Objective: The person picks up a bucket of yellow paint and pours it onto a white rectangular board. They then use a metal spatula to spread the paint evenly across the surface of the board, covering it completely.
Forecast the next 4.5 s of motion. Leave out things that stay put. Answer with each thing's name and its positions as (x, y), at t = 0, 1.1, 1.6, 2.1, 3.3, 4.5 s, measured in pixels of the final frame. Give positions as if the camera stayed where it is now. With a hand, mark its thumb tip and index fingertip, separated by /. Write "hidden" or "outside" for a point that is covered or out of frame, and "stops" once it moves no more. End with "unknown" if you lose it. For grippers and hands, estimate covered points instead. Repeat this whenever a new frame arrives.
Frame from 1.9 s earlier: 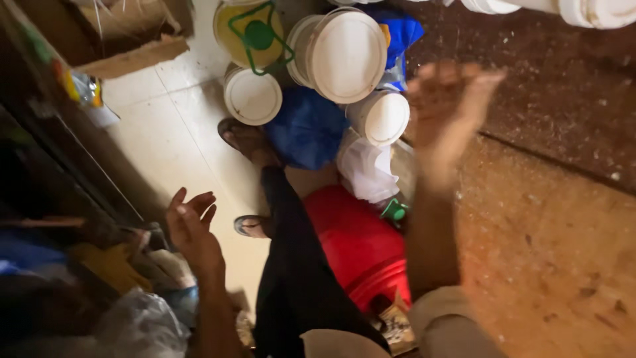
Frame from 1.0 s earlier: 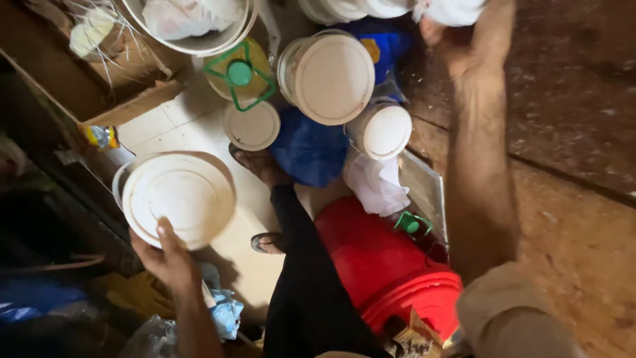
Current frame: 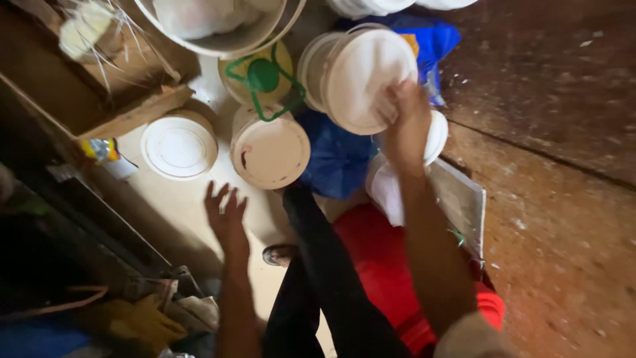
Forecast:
white bucket of yellow paint: (364, 80) outside hidden outside outside outside
round white bucket lid: (372, 80) outside hidden hidden hidden hidden
left hand: (232, 195)/(212, 184) outside/(203, 292) outside outside outside outside
right hand: (410, 84)/(402, 77) outside unknown

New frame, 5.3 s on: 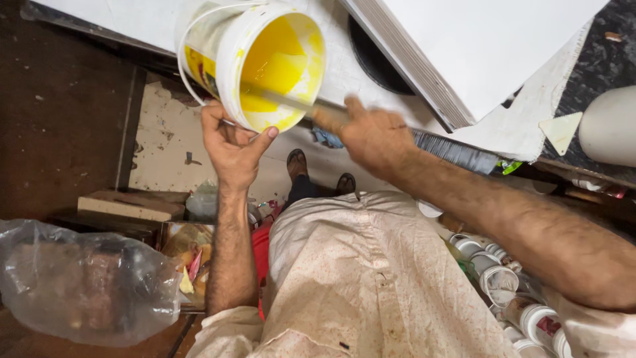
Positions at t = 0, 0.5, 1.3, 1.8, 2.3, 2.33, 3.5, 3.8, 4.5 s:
white bucket of yellow paint: (256, 66) (256, 60) (255, 55) (260, 44) outside outside outside outside outside
long metal spatula with black handle: (333, 115) (331, 121) (341, 106) (349, 97) (362, 74) (400, 51) outside outside hidden
left hand: (274, 129)/(238, 116) (271, 125)/(234, 112) (275, 126)/(235, 113) (277, 121)/(236, 104) (279, 91)/(231, 75) (282, 86)/(232, 68) outside outside outside
right hand: (340, 131)/(316, 113) (337, 125)/(314, 107) (355, 123)/(326, 104) (351, 117)/(326, 87) (373, 89)/(337, 60) (379, 81)/(345, 48) outside (563, 16)/outside outside

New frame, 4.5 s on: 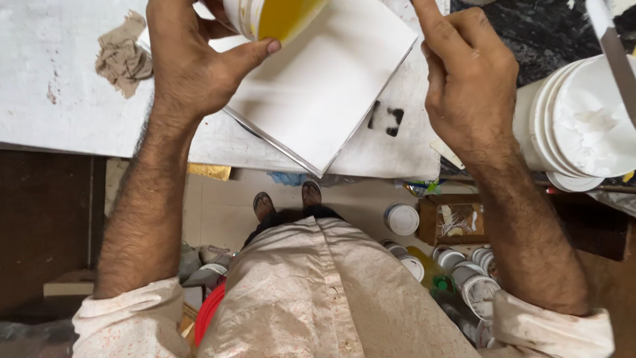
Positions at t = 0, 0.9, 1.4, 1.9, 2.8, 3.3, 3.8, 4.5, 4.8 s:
white bucket of yellow paint: (273, 14) (274, 7) outside outside outside outside stops
long metal spatula with black handle: hidden (414, 36) (407, 45) (373, 75) (414, 92) (390, 107) (359, 107) (362, 106) (367, 87)
white rectangular board: (303, 65) (303, 65) (303, 65) (303, 65) (303, 65) (275, 40) (262, 32) (264, 49) (267, 44)
left hand: (274, 38)/outside (268, 27)/outside (264, 11)/outside outside (12, 152)/(22, 156) (243, 139)/(235, 94) (212, 169)/(210, 121) (240, 201)/(235, 150) (261, 212)/(257, 158)
right hand: (431, 45)/(416, 7) (419, 69)/(414, 32) (407, 76)/(404, 40) (392, 112)/(377, 76) (432, 161)/(428, 118) (409, 161)/(405, 119) (375, 151)/(368, 121) (390, 147)/(373, 120) (386, 127)/(373, 102)

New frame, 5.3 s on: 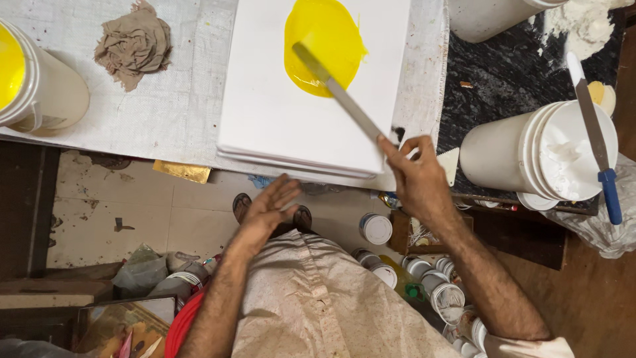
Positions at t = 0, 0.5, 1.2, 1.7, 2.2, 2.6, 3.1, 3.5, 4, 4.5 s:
long metal spatula with black handle: (370, 127) (370, 135) (357, 133) (368, 117) (363, 113) (389, 121) (398, 118) (372, 137) (371, 128) (410, 84)
white rectangular board: (314, 60) (312, 60) (318, 49) (315, 58) (303, 58) (307, 59) (297, 65) (301, 59) (303, 68) (309, 59)
left hand: (289, 216)/(287, 174) (235, 195)/(234, 158) (218, 162)/(224, 124) (256, 189)/(263, 148) (296, 210)/(285, 161) (242, 183)/(249, 153) (284, 210)/(281, 161) (306, 193)/(306, 160) (235, 181)/(248, 149) (256, 191)/(260, 148)
right hand: (389, 164)/(379, 140) (388, 172)/(379, 148) (375, 175)/(366, 149) (391, 156)/(379, 131) (385, 152)/(373, 129) (401, 160)/(393, 136) (409, 153)/(400, 128) (403, 168)/(384, 146) (387, 168)/(380, 154) (423, 125)/(413, 95)

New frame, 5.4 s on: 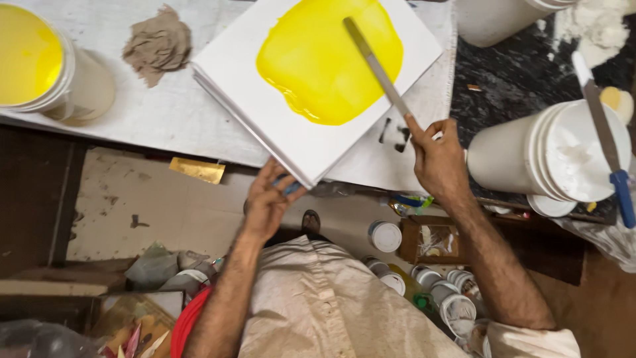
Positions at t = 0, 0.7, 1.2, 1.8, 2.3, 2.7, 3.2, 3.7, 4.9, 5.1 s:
long metal spatula with black handle: (399, 104) (401, 128) (383, 138) (374, 143) (410, 113) (340, 143) (388, 88) (382, 116) (413, 138) (404, 138)
white rectangular board: (316, 62) (321, 60) (312, 63) (311, 59) (304, 60) (306, 62) (307, 65) (301, 66) (306, 79) (307, 78)
left hand: (284, 197)/(277, 149) (237, 181)/(244, 147) (286, 205)/(295, 164) (327, 208)/(331, 165) (213, 155)/(232, 134) (246, 179)/(258, 144) (253, 185)/(261, 147) (250, 185)/(258, 147) (243, 173)/(254, 147) (269, 184)/(278, 153)
right hand: (414, 144)/(405, 120) (413, 165)/(408, 139) (406, 175)/(388, 147) (398, 177)/(381, 152) (418, 151)/(414, 128) (370, 178)/(345, 152) (398, 120)/(389, 93) (398, 153)/(400, 131) (423, 174)/(419, 150) (413, 172)/(410, 151)

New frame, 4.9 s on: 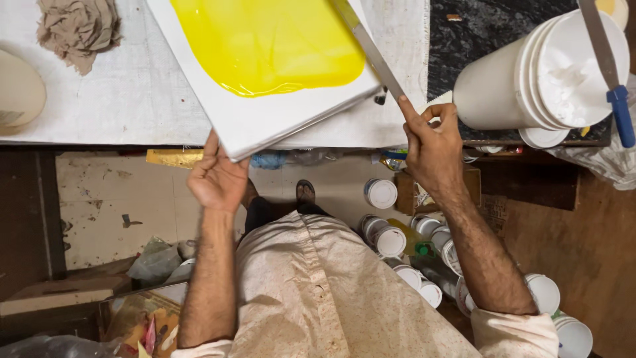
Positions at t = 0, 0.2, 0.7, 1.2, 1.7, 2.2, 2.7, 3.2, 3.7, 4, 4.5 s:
long metal spatula with black handle: (393, 87) (383, 88) (377, 93) (349, 101) (404, 91) (417, 73) (320, 124) (406, 64) (344, 101) (326, 135) (404, 98)
white rectangular board: (263, 35) (264, 33) (260, 31) (269, 44) (251, 36) (259, 32) (258, 39) (257, 31) (264, 43) (255, 49) (273, 39)
left hand: (214, 155)/(222, 123) (244, 162)/(249, 126) (255, 171)/(254, 126) (271, 175)/(263, 124) (290, 164)/(289, 132) (161, 149)/(217, 129) (187, 152)/(231, 130) (208, 157)/(230, 132) (253, 174)/(249, 129) (275, 172)/(257, 125) (175, 145)/(222, 123)
right hand: (409, 126)/(400, 100) (397, 125)/(391, 102) (403, 126)/(386, 102) (376, 133)/(358, 111) (421, 130)/(412, 103) (424, 110)/(420, 85) (354, 162)/(334, 137) (421, 106)/(411, 78) (371, 140)/(355, 113) (364, 163)/(335, 143) (414, 142)/(409, 114)

